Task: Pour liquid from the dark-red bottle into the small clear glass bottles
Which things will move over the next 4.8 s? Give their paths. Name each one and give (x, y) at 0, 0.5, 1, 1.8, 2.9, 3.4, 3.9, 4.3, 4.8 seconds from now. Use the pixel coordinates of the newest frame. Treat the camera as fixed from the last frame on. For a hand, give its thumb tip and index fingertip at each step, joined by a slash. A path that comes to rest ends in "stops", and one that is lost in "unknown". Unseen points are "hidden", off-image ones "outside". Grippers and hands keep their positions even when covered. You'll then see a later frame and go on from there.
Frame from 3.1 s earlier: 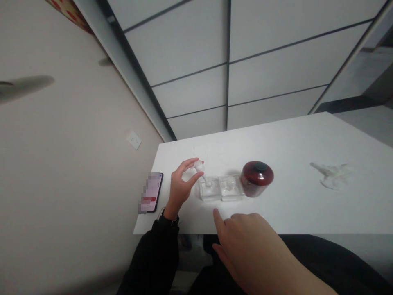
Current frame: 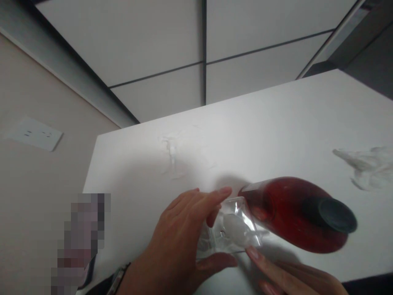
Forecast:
dark-red bottle: (295, 213) (295, 213) (295, 213) (295, 213) (295, 213) (295, 213) (289, 214) (294, 221) (308, 224)
black bottle cap: (336, 216) (336, 216) (336, 216) (336, 216) (336, 216) (336, 216) (324, 212) (316, 213) (261, 138)
white pump dispenser top: (235, 227) (235, 227) (228, 221) (242, 223) (182, 144) (194, 150) hidden hidden hidden
left hand: (245, 260)/(230, 187) (240, 258)/(227, 183) (238, 257)/(235, 190) (241, 248)/(256, 236) (183, 144)/(183, 132) (204, 153)/(211, 132) (368, 240)/(356, 218) (340, 246)/(338, 208) (270, 155)/(274, 145)

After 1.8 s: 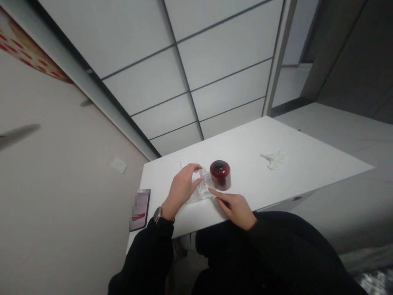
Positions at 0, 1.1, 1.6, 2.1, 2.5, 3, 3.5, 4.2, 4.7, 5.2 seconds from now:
dark-red bottle: (220, 175) (220, 175) (220, 175) (224, 175) (225, 177) (230, 176) (230, 173) (230, 188) (222, 189) (213, 207)
black bottle cap: (219, 165) (219, 165) (219, 165) (222, 165) (218, 165) (214, 151) (222, 158) (217, 159) stops
square clear glass bottle: (195, 195) (195, 195) (195, 195) (195, 195) (195, 195) (195, 195) (195, 195) (195, 195) (187, 194) (182, 205)
white pump dispenser top: (203, 174) (188, 159) (192, 159) hidden hidden hidden hidden (190, 162) stops
left hand: (201, 178)/(201, 170) (187, 158)/(187, 154) (195, 159)/(197, 151) (225, 167)/(227, 165) (220, 170)/(220, 162) (217, 156)/(218, 153) (222, 161)/(224, 158) (192, 189)/(188, 168) (192, 202)/(182, 187) (186, 215)/(175, 192)
right hand: (218, 198)/(209, 189) (229, 188)/(221, 183) (228, 177)/(232, 163) (217, 181)/(224, 162) (219, 183)/(223, 163) (224, 184)/(230, 166) (224, 183)/(231, 166) (226, 198)/(229, 176) (220, 200)/(222, 178) (212, 224)/(208, 195)

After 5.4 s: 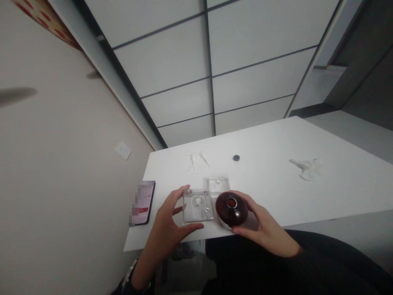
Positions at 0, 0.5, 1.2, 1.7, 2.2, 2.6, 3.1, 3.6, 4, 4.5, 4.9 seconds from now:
square clear glass bottle: (198, 206) (202, 204) (204, 202) stops
left hand: (199, 222)/(188, 188) (204, 219)/(199, 179) (204, 217)/(206, 180) (205, 217)/(209, 180) (205, 219)/(212, 181) (206, 220)/(215, 181) (203, 220)/(213, 181) (203, 221)/(214, 182) (203, 219)/(215, 181) (203, 219)/(216, 182) (205, 218)/(215, 186)

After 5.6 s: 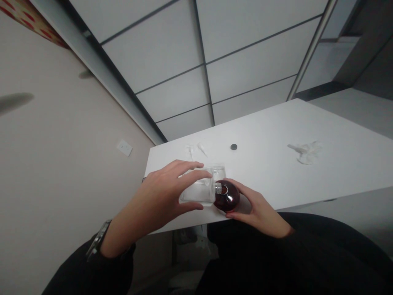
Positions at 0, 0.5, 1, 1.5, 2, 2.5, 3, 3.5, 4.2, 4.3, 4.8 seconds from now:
dark-red bottle: (228, 197) (229, 197) (229, 197) (229, 197) (229, 197) (229, 197) (229, 197) (230, 197) (228, 194) (230, 194) (258, 168)
square clear glass bottle: (199, 189) (200, 189) (200, 189) (201, 189) (202, 189) (204, 188) (207, 188) (208, 187) (190, 178) (188, 178) (177, 180)
left hand: (200, 204)/(209, 178) (201, 206)/(210, 181) (201, 205)/(210, 181) (201, 205)/(212, 183) (204, 205)/(215, 183) (205, 204)/(217, 183) (206, 202)/(220, 183) (207, 203)/(222, 186) (186, 182)/(180, 162) (181, 183)/(174, 164) (182, 187)/(173, 171)
right hand: (225, 213)/(222, 180) (225, 213)/(222, 180) (225, 213)/(222, 181) (225, 213)/(222, 181) (225, 214)/(222, 181) (225, 214)/(222, 181) (225, 213)/(222, 180) (226, 213)/(222, 180) (226, 211)/(225, 181) (228, 209)/(228, 180) (250, 181)/(262, 154)

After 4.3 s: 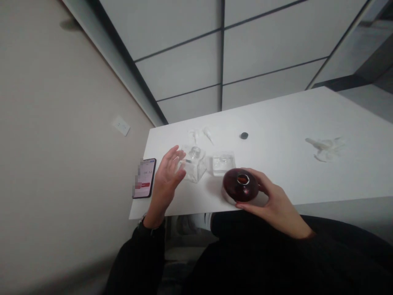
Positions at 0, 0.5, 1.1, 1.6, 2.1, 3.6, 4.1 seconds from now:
dark-red bottle: (239, 186) (278, 160) (289, 158) (294, 154) hidden (233, 180) (233, 180)
square clear glass bottle: (194, 164) (180, 165) (187, 169) (188, 165) (188, 171) (200, 166) (208, 162)
left hand: (186, 170)/(178, 148) (186, 174)/(175, 155) (189, 177)/(179, 160) (194, 180)/(182, 162) (194, 180)/(181, 164) (202, 182)/(185, 147) (209, 182)/(196, 139)
right hand: (236, 201)/(239, 171) (266, 174)/(284, 144) (270, 173)/(295, 144) (268, 177)/(298, 148) unknown

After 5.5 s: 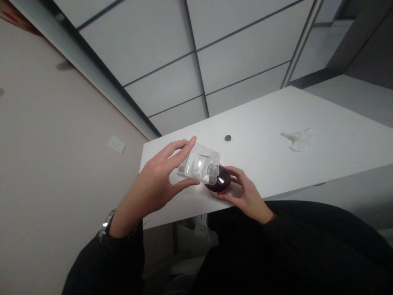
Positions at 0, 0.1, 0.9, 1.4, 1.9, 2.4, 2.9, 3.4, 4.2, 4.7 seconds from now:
square clear glass bottle: (199, 165) (200, 165) (205, 164) (208, 164) (211, 164) (212, 163) (213, 162) (216, 162) (209, 162) (217, 164)
left hand: (197, 180)/(199, 139) (197, 179)/(201, 138) (197, 178)/(208, 138) (200, 176)/(214, 137) (203, 175)/(220, 137) (205, 174)/(218, 137) (208, 174)/(220, 136) (208, 171)/(222, 135) (202, 177)/(215, 136) (206, 173)/(228, 138)

